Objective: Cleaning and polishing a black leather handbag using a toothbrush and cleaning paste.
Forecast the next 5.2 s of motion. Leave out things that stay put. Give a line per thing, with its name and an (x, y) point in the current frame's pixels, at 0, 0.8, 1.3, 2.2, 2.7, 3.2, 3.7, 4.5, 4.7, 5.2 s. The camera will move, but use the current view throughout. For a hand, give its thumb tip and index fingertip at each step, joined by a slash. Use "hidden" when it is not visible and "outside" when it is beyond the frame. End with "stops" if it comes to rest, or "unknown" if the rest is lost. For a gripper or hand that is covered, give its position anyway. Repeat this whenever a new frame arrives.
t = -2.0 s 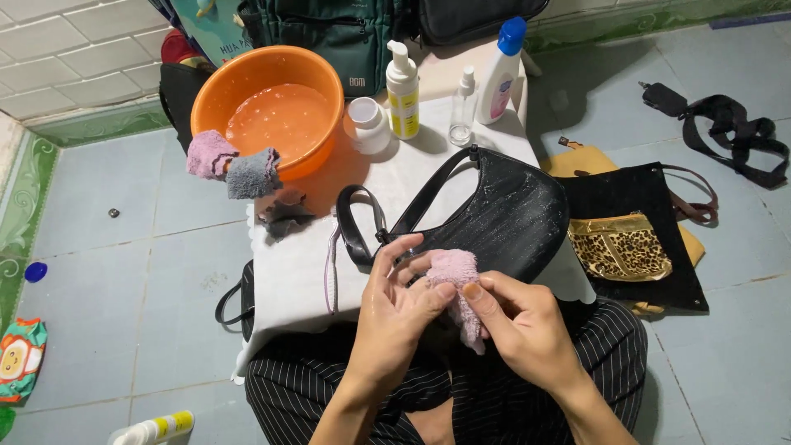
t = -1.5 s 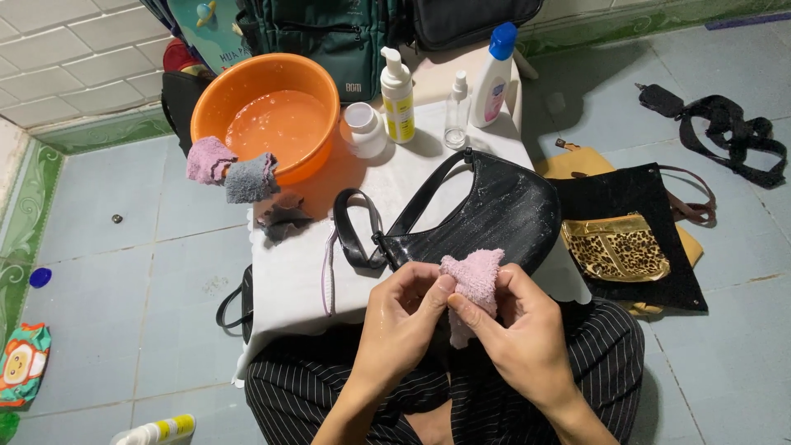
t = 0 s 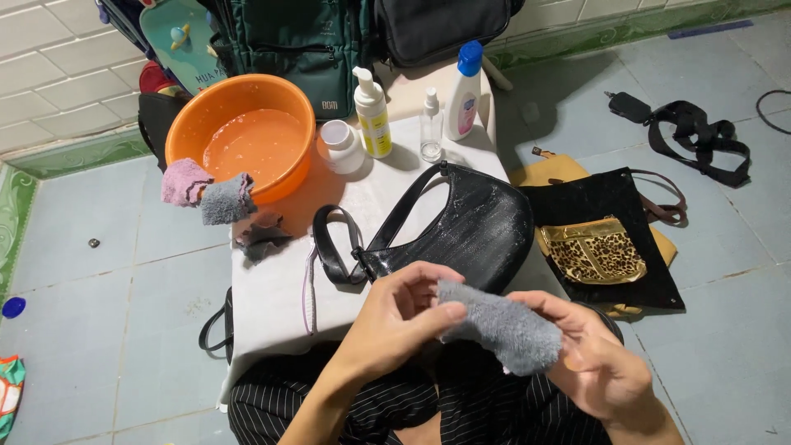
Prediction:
pink and grey cloth: (501, 328) (455, 177) (470, 187) (497, 237) (489, 295) (490, 307) (472, 330) (485, 320) (489, 347) (513, 374)
black leather handbag: (470, 232) (459, 260) (462, 269) (454, 272) (484, 240) stops
left hand: (459, 316)/(467, 289) (428, 174)/(429, 186) (443, 150)/(447, 170) (462, 170)/(455, 184) (456, 172)/(462, 186) (437, 235)/(455, 234) (418, 288)/(431, 289) (449, 347)/(425, 286) (458, 367)/(454, 323) (476, 343)/(474, 334)
right hand: (571, 357)/(503, 298) (481, 180)/(456, 170) (492, 223)/(466, 201) (487, 268)/(464, 206) (492, 347)/(448, 308) (535, 278)/(469, 255) (541, 322)/(468, 279) (505, 362)/(515, 273) (502, 400)/(520, 319) (521, 393)/(523, 394)

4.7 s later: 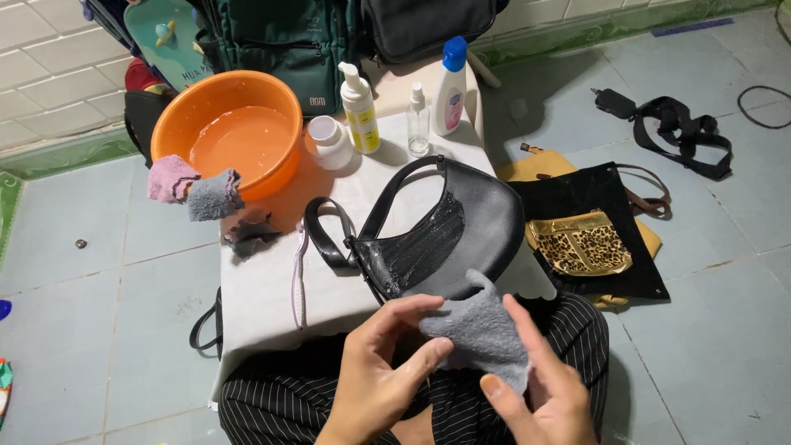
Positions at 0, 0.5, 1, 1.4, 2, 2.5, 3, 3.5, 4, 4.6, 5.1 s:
pink and grey cloth: (480, 331) (503, 358) (469, 197) (480, 184) (468, 244) (457, 307) (433, 331) (418, 320) (347, 241) (543, 255) (461, 312)
black leather handbag: (460, 232) (460, 232) (440, 256) (442, 259) (468, 239) (472, 232) (472, 232) (472, 232) (468, 234) (457, 247) (466, 249)
left hand: (449, 350)/(445, 308) (466, 326)/(465, 318) (439, 140)/(452, 180) (463, 164)/(451, 183) (465, 165)/(444, 178) (400, 186)/(431, 221) (416, 338)/(416, 318) (386, 361)/(383, 292) (343, 259)/(357, 231) (344, 270)/(357, 239) (398, 310)/(389, 241)
right hand: (492, 384)/(510, 305) (511, 376)/(513, 378) (470, 226)/(451, 181) (470, 224)/(451, 192) (424, 306)/(397, 269) (500, 286)/(454, 277) (473, 354)/(459, 324) (423, 337)/(416, 301) (360, 251)/(343, 243) (572, 265)/(544, 239) (473, 329)/(457, 327)

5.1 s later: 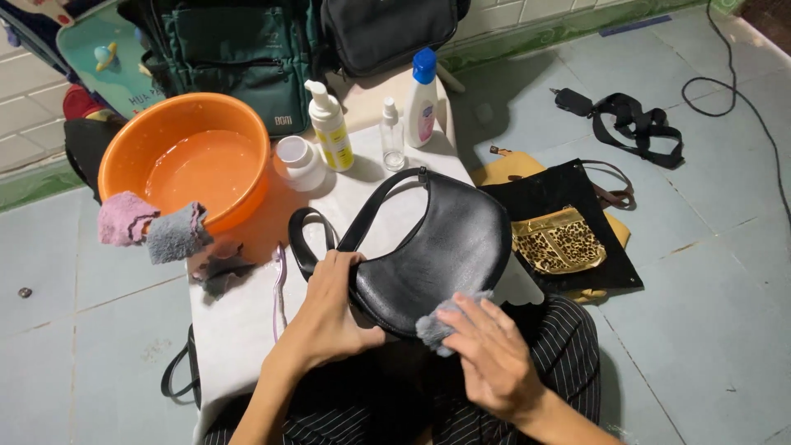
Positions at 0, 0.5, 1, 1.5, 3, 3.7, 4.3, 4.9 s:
pink and grey cloth: (445, 324) (484, 203) (505, 225) (475, 335) (238, 349) (231, 336) stops
black leather handbag: (442, 257) (432, 245) (447, 267) (450, 268) (447, 253) stops
purple and white toothbrush: (278, 290) (278, 290) (278, 290) (278, 290) (278, 290) (273, 277) (442, 321) (479, 346)
left hand: (381, 331)/(363, 260) (377, 311)/(366, 257) (377, 311)/(373, 260) (366, 303)/(370, 254) (217, 355)/(215, 328) (280, 304)/(264, 309) (328, 244)/(299, 229) (318, 178)/(280, 181)
right hand: (459, 341)/(443, 342) (509, 204)/(503, 209) (529, 240)/(519, 230) (495, 367)/(485, 358) (376, 382)/(349, 360) (426, 406)/(411, 395) (443, 364)/(423, 347) (488, 375)/(490, 360)

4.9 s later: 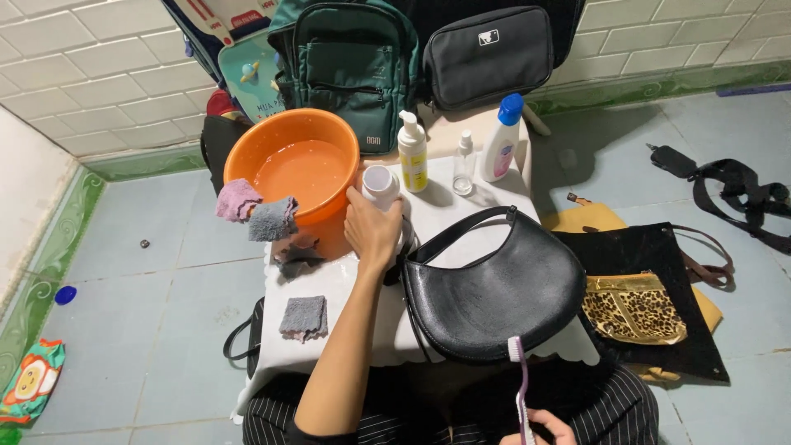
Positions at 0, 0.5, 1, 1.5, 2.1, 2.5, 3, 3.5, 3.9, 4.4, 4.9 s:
purple and white toothbrush: (523, 398) (564, 377) (493, 364) (469, 378) (466, 388) (521, 355) (528, 347) (596, 339) (603, 334) (570, 350) (577, 319)
white open jar: (379, 189) (402, 258) (421, 310) (416, 325) (421, 333) (378, 319) (359, 295) (359, 294) (376, 209) (386, 189) (382, 190)
left hand: (399, 199)/(365, 196) (428, 281)/(375, 246) (436, 326)/(408, 301) (436, 353)/(402, 307) (436, 346)/(417, 323) (408, 331)/(363, 299) (390, 308)/(334, 274) (388, 307)/(334, 273) (397, 229)/(354, 191) (402, 201)/(373, 198) (415, 255)/(396, 225)
right hand: (528, 431)/(532, 416) (571, 409)/(555, 407) (490, 388)/(496, 368) (466, 393)/(466, 378) (465, 402)/(465, 390) (565, 361)/(558, 372) (535, 360)/(538, 351) (607, 353)/(609, 338) (603, 358)/(604, 348) (586, 359)/(587, 356) (595, 330)/(598, 329)

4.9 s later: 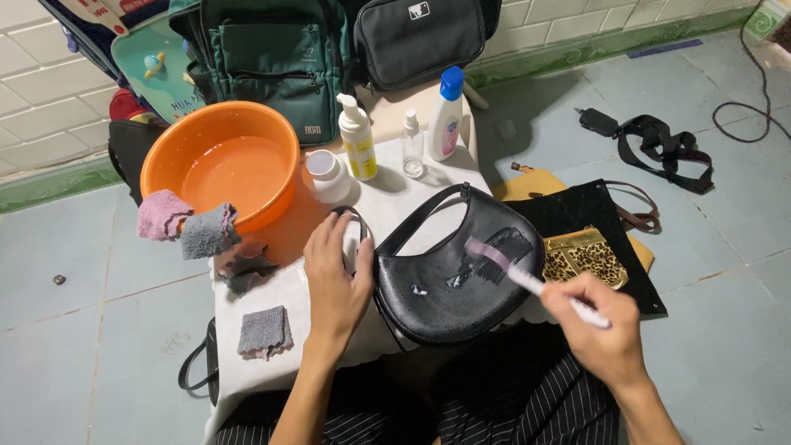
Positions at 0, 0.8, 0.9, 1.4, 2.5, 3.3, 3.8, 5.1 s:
purple and white toothbrush: (535, 284) (514, 333) (491, 339) (479, 311) (406, 328) (432, 350) (460, 328) (431, 337)
left hand: (369, 245)/(345, 215) (371, 289)/(370, 249) (370, 289)/(369, 250) (367, 289)/(370, 254) (370, 287)/(369, 257) (380, 297)/(372, 257) (391, 316)/(372, 256) (413, 340)/(373, 258)
right hand: (553, 293)/(555, 291) (519, 363)/(519, 363) (511, 348)/(511, 347) (485, 333)/(484, 331) (417, 348)/(419, 338) (449, 372)/(447, 360) (461, 365)/(459, 351) (451, 357)/(447, 347)

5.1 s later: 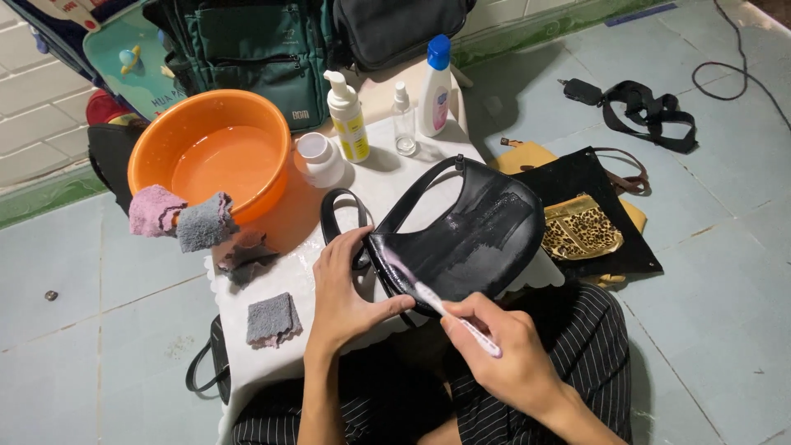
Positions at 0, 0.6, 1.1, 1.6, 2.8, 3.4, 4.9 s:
purple and white toothbrush: (435, 300) (512, 258) (522, 216) (513, 198) (556, 223) (550, 252) (589, 286)
right hand: (457, 317)/(451, 308) (537, 267)/(529, 263) (534, 233)/(532, 228) (524, 220)/(522, 214) (565, 250)/(557, 240) (571, 263)/(563, 258) (614, 300)/(600, 290)

